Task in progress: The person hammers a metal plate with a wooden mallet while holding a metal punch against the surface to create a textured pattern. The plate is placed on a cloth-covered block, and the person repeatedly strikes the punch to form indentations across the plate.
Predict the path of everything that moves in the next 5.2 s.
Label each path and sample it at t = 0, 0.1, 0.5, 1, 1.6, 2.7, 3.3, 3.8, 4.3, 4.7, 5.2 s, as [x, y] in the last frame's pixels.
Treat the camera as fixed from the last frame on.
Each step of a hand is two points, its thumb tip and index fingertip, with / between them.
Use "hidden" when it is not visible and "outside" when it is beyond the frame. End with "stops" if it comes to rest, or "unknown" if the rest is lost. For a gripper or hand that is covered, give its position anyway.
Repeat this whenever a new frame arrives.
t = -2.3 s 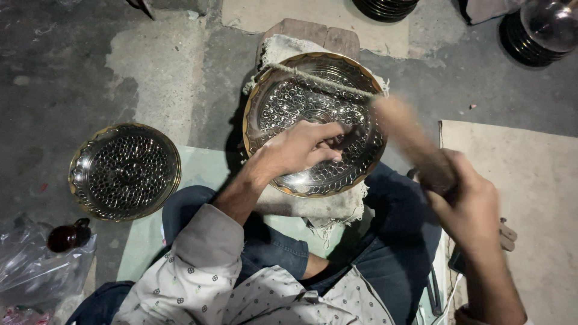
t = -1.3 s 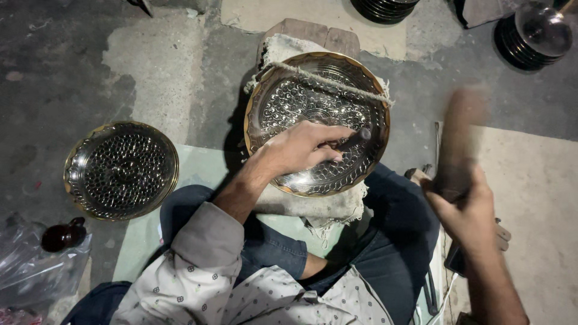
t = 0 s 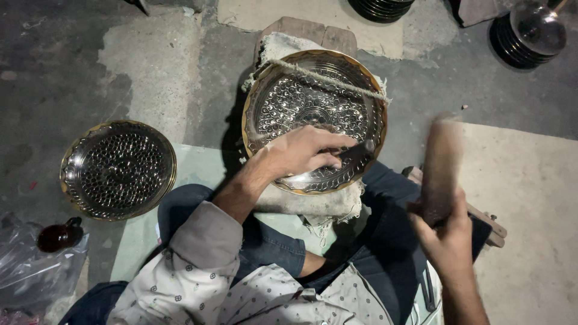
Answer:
wooden mallet: [440, 194] [416, 191] [426, 194] [420, 196] [442, 223] [407, 212] [419, 219] [426, 228] [386, 159] [385, 113] [380, 114]
metal punch: [355, 151] [355, 151] [357, 152] [357, 155] [355, 163] [356, 165] [356, 162] [334, 140] [292, 141] [289, 139] [289, 137]
left hand: [340, 167]/[354, 143] [340, 166]/[354, 143] [340, 165]/[356, 143] [340, 169]/[359, 145] [336, 177]/[356, 156] [337, 177]/[358, 157] [334, 176]/[354, 157] [327, 160]/[338, 133] [300, 159]/[290, 138] stops
right hand: [413, 217]/[441, 174] [415, 218]/[440, 174] [414, 220]/[439, 179] [420, 227]/[442, 187] [418, 238]/[455, 208] [400, 238]/[429, 202] [404, 245]/[434, 208] [405, 249]/[428, 215] [402, 178]/[399, 145] [393, 131]/[389, 92] [393, 127]/[379, 95]

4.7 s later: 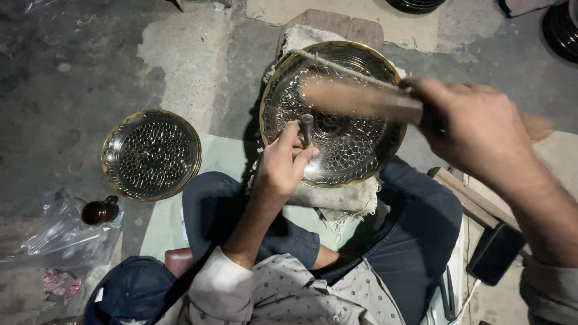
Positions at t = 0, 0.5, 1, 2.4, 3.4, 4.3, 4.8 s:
wooden mallet: [406, 108] [400, 110] [401, 100] [389, 92] [392, 88] [389, 92] [398, 106]
left hand: [315, 150]/[306, 127] [315, 151]/[306, 128] [314, 150]/[307, 127] [318, 154]/[302, 138] [318, 151]/[304, 134] [324, 155]/[309, 143] [323, 155]/[309, 142]
right hand: [414, 127]/[412, 86] [413, 123]/[401, 89] [413, 135]/[406, 92] [406, 112]/[397, 76] [423, 116]/[409, 88] [413, 105]/[394, 73] [417, 118]/[396, 79]

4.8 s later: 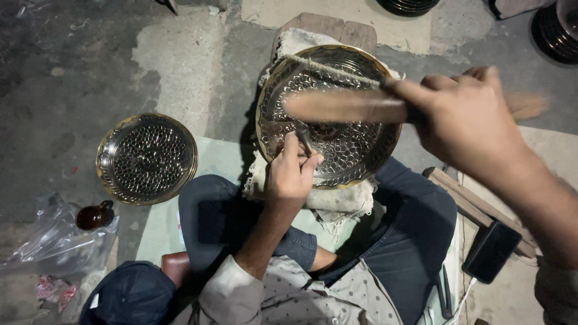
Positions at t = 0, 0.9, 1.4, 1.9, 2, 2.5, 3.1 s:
wooden mallet: [393, 107] [421, 125] [403, 271] [426, 239] [421, 242] [441, 200] [386, 115]
metal punch: [305, 141] [284, 142] [261, 137] [237, 113] [239, 131] [289, 137] [297, 133]
left hand: [319, 156]/[305, 144] [299, 149]/[288, 135] [260, 134]/[259, 113] [241, 127]/[240, 111] [246, 140]/[246, 127] [305, 149]/[292, 136] [307, 146]/[294, 130]
right hand: [411, 118]/[390, 80] [464, 145]/[445, 110] [397, 290]/[412, 256] [407, 265]/[421, 241] [408, 260]/[422, 241] [406, 224]/[424, 200] [399, 136]/[397, 92]

